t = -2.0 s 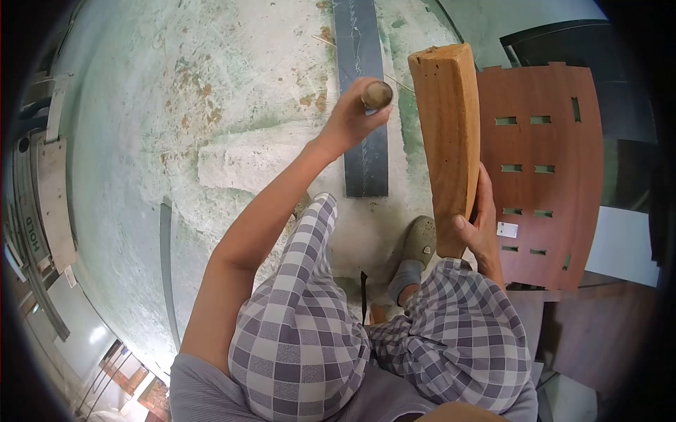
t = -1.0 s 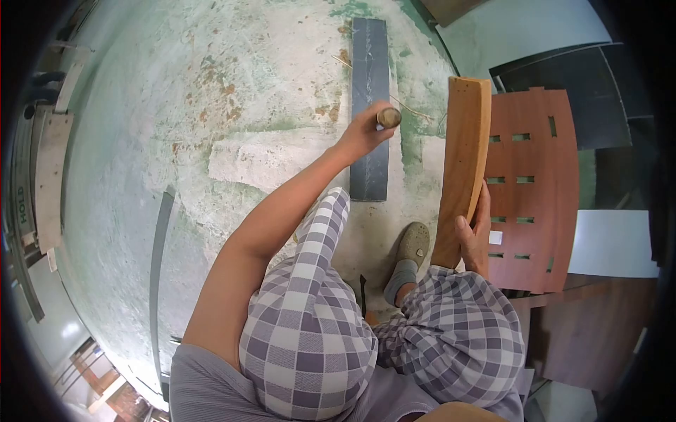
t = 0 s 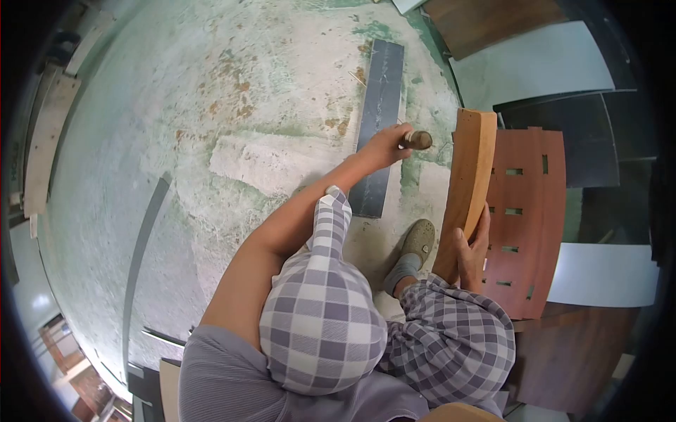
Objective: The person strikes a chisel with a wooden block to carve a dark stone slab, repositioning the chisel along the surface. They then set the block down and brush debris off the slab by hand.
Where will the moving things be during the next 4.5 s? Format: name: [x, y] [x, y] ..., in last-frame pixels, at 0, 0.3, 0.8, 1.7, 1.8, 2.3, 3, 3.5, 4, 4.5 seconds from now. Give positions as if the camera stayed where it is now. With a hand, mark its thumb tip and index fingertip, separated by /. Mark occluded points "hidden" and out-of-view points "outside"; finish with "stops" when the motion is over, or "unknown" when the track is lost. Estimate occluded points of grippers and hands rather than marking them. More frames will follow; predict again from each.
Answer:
wooden-handled chisel: [412, 140] [403, 119] [420, 129] [421, 136] [421, 135] [419, 114] [418, 109] [416, 105] [401, 94] [391, 93]
long wooden block: [469, 190] [456, 167] [467, 111] [481, 146] [472, 146] [484, 147] [490, 136] [490, 134] [467, 141] [445, 127]
left hand: [409, 152]/[415, 138] [405, 136]/[405, 125] [415, 143]/[420, 133] [415, 145]/[418, 139] [414, 145]/[416, 139] [415, 130]/[413, 118] [423, 125]/[418, 110] [422, 120]/[415, 109] [414, 109]/[401, 95] [408, 99]/[391, 87]
right hand: [456, 230]/[482, 199] [459, 209]/[475, 175] [473, 169]/[489, 124] [470, 200]/[494, 159] [466, 196]/[492, 159] [478, 185]/[502, 155] [482, 177]/[505, 151] [479, 171]/[502, 146] [466, 172]/[485, 147] [451, 157]/[466, 126]

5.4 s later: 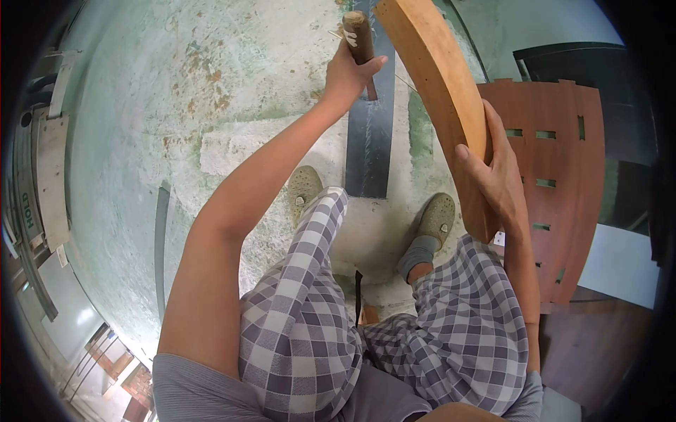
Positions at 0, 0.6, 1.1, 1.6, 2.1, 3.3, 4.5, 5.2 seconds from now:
wooden-handled chisel: [362, 53] [363, 104] [352, 123] [358, 127] [366, 133] [395, 106] [442, 80] [439, 87]
long wooden block: [449, 103] [367, 144] [341, 176] [361, 179] [349, 218] [464, 135] [558, 154] [549, 151]
left hand: [383, 59]/[362, 47] [369, 121]/[379, 106] [366, 131]/[378, 116] [372, 139]/[377, 116] [388, 136]/[381, 114] [411, 115]/[409, 89] [443, 97]/[453, 76] [440, 105]/[454, 81]
right hand: [459, 149]/[480, 102] [410, 219]/[418, 156] [410, 235]/[414, 166] [409, 235]/[415, 175] [413, 248]/[419, 197] [461, 192]/[485, 151] [529, 206]/[566, 169] unknown

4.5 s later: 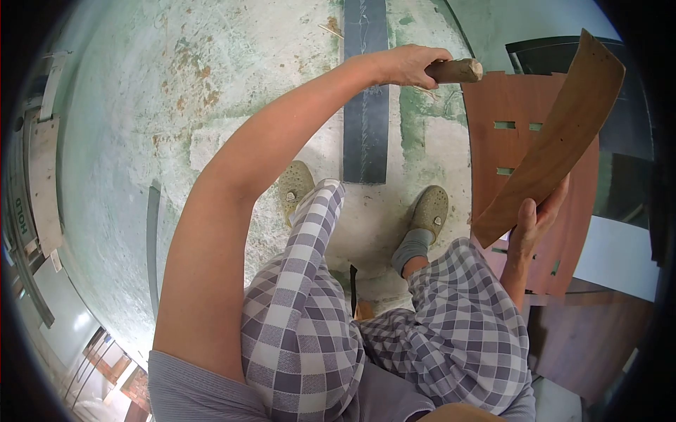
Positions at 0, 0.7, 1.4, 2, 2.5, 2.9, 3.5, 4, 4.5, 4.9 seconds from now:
wooden-handled chisel: [435, 72] [432, 79] [432, 78] [432, 77] [414, 57] [390, 35] [386, 32] [386, 34] [376, 35] [364, 34]
long wooden block: [555, 146] [545, 143] [537, 140] [498, 122] [494, 120] [497, 106] [458, 86] [465, 90] [474, 98] [498, 93]

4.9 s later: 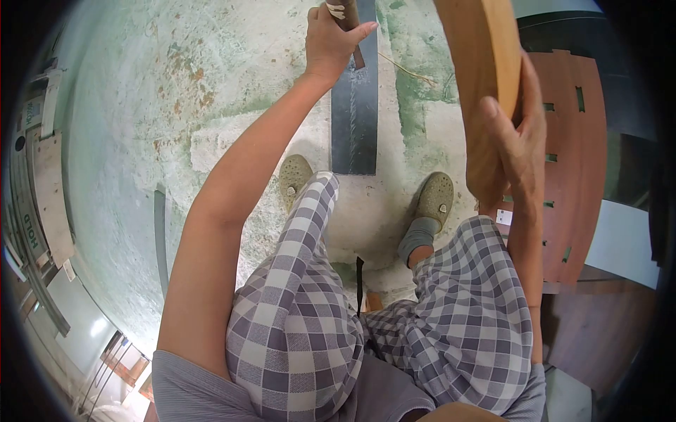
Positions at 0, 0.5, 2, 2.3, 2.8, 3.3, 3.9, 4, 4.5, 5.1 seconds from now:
wooden-handled chisel: [348, 21] [350, 21] [337, 37] [332, 42] [356, 108] [357, 125] [358, 121] [358, 119] [379, 114] [401, 113]
long wooden block: [489, 69] [450, 50] [425, 53] [415, 61] [479, 87] [370, 200] [383, 179] [374, 197] [374, 167] [376, 232]
left hand: [366, 25]/[336, 10] [364, 26]/[351, 11] [358, 39]/[336, 22] [354, 39]/[327, 27] [364, 113]/[367, 89] [359, 140]/[377, 110] [359, 134]/[375, 111] [357, 132]/[374, 107] [377, 126]/[388, 101] [395, 116]/[409, 96]
right hand: [485, 96]/[509, 48] [438, 84]/[465, 18] [438, 105]/[459, 26] [433, 116]/[451, 56] [478, 151]/[506, 106] [423, 225]/[419, 182] [420, 216]/[409, 176] [420, 224]/[408, 180] [424, 219]/[436, 165] [426, 233]/[440, 190]

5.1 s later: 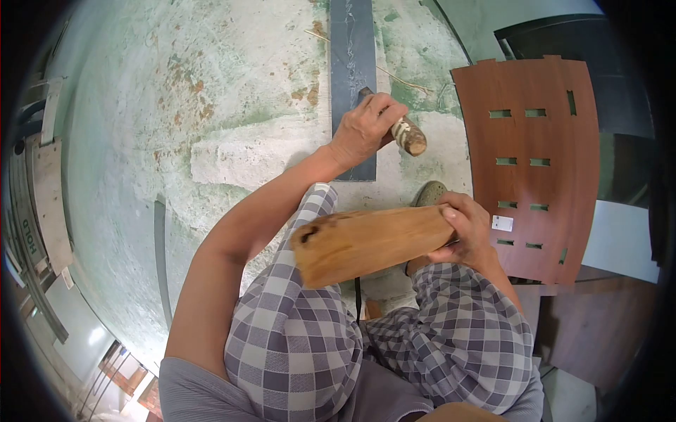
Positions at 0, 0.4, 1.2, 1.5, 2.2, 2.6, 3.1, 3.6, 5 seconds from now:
wooden-handled chisel: [397, 126] [402, 115] [403, 116] [411, 97] [418, 80] [416, 78] [411, 73] [366, 21] [357, 41]
long wooden block: [375, 241] [422, 204] [475, 145] [492, 148] [539, 160] [513, 140] [483, 129] [484, 128] [429, 80]
left hand: [391, 128]/[404, 109] [397, 118]/[403, 102] [399, 117]/[406, 102] [410, 99]/[411, 84] [420, 89]/[417, 72] [420, 86]/[417, 69] [414, 82]/[412, 61] [397, 32]/[378, 17] [387, 31]/[376, 23]
right hand: [423, 241]/[436, 199] [435, 231]/[464, 191] [461, 200]/[492, 159] [468, 202]/[505, 158] [500, 211]/[531, 165] [486, 185]/[515, 149] [473, 174]/[498, 140] [472, 173]/[496, 138] [435, 120]/[456, 81]

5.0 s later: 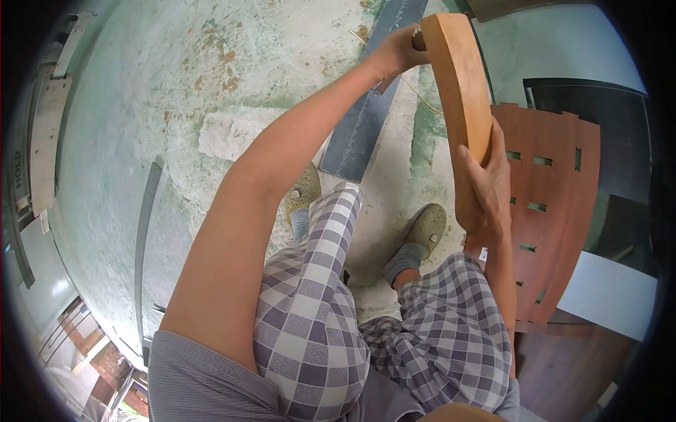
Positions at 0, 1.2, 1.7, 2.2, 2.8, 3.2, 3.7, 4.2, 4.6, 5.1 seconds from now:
wooden-handled chisel: [405, 57] [372, 49] [401, 76] [409, 83] [396, 85] [400, 65] [403, 73] [389, 91] [409, 74] [411, 67]
long wooden block: [465, 111] [437, 62] [492, 129] [480, 147] [447, 150] [517, 125] [456, 119] [440, 143] [503, 134] [507, 131]
left hand: [436, 56]/[426, 45] [396, 56]/[378, 40] [406, 93]/[407, 68] [414, 99]/[414, 78] [410, 97]/[411, 68] [411, 81]/[401, 56] [411, 88]/[411, 64] [407, 95]/[411, 70] [407, 87]/[415, 67] [409, 83]/[419, 68]
right hand: [463, 148]/[486, 118] [452, 129]/[475, 70] [497, 165]/[518, 130] [467, 205]/[499, 164] [443, 203]/[470, 162] [483, 197]/[523, 151] [449, 184]/[484, 138] [441, 203]/[468, 156] [487, 196]/[525, 153] [485, 189]/[520, 150]

